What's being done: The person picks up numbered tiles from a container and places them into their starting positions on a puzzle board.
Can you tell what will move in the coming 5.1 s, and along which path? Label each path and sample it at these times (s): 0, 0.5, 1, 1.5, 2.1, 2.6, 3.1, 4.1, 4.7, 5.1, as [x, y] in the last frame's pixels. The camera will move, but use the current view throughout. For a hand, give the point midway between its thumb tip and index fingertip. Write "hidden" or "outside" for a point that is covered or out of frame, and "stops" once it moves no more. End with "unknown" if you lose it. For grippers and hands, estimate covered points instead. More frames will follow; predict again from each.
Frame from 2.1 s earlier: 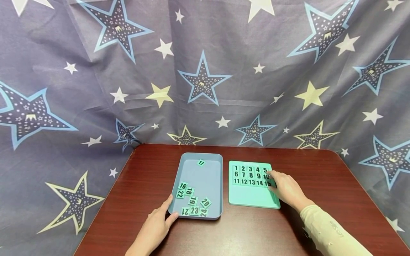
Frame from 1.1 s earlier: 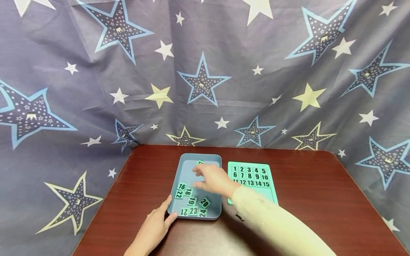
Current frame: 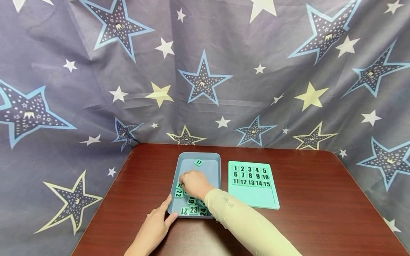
green number tile 16: [181, 186] [183, 184] [184, 179] [239, 176] [237, 189] stops
right hand: [177, 183] [180, 184] [180, 174] [231, 171] [231, 184] [230, 184] [232, 184] [213, 149] [191, 161] [193, 165]

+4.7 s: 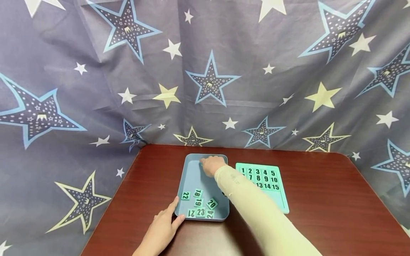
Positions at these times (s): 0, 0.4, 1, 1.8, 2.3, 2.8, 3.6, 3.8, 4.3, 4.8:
green number tile 17: hidden hidden [225, 176] [255, 193] stops
right hand: [198, 162] [200, 167] [216, 172] [247, 187] [248, 189] [248, 188] [221, 180] [200, 185] [188, 196] [200, 193]

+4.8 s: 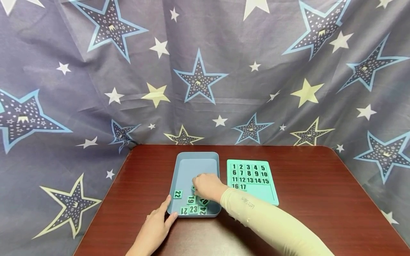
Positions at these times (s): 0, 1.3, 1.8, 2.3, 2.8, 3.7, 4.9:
green number tile 18: [194, 190] [252, 178] [253, 187] stops
right hand: [192, 191] [247, 174] [249, 183] [248, 182] [248, 182] [204, 187] [191, 195]

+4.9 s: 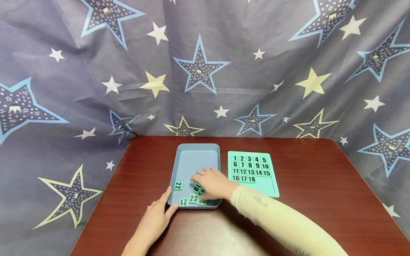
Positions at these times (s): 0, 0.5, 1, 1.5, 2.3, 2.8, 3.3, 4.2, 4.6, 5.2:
green number tile 19: [197, 188] [197, 188] [195, 188] [196, 189] [194, 187] [192, 185] [229, 170] [260, 179] stops
green number tile 20: [202, 192] [207, 187] hidden hidden hidden hidden [211, 184] stops
right hand: [191, 187] [196, 183] [185, 186] [186, 191] [194, 177] [187, 180] [223, 165] [254, 174] stops

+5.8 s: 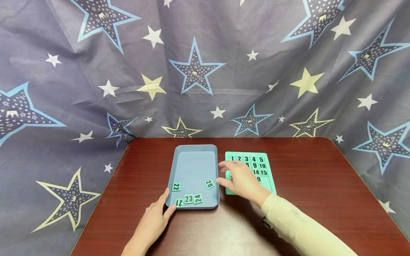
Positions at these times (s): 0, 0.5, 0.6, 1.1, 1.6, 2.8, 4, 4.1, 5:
green number tile 20: [209, 184] [207, 184] [206, 184] [204, 185] [226, 171] [265, 179] stops
right hand: [213, 172] [203, 186] [203, 186] [200, 183] [221, 170] [259, 175] [259, 175] [260, 174] [173, 202]

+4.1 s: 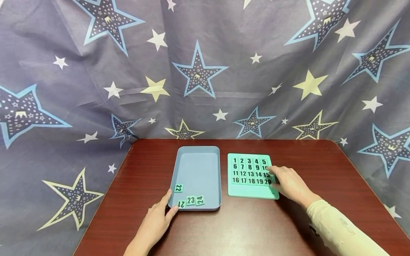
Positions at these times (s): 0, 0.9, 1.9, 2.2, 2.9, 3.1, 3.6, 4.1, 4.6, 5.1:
green number tile 21: [181, 204] [181, 204] [196, 180] [196, 181] [218, 171] [244, 168] [244, 188] [237, 187] stops
right hand: [263, 176] [176, 203] [192, 177] [191, 180] [213, 169] [238, 167] [240, 184] [232, 185] stops

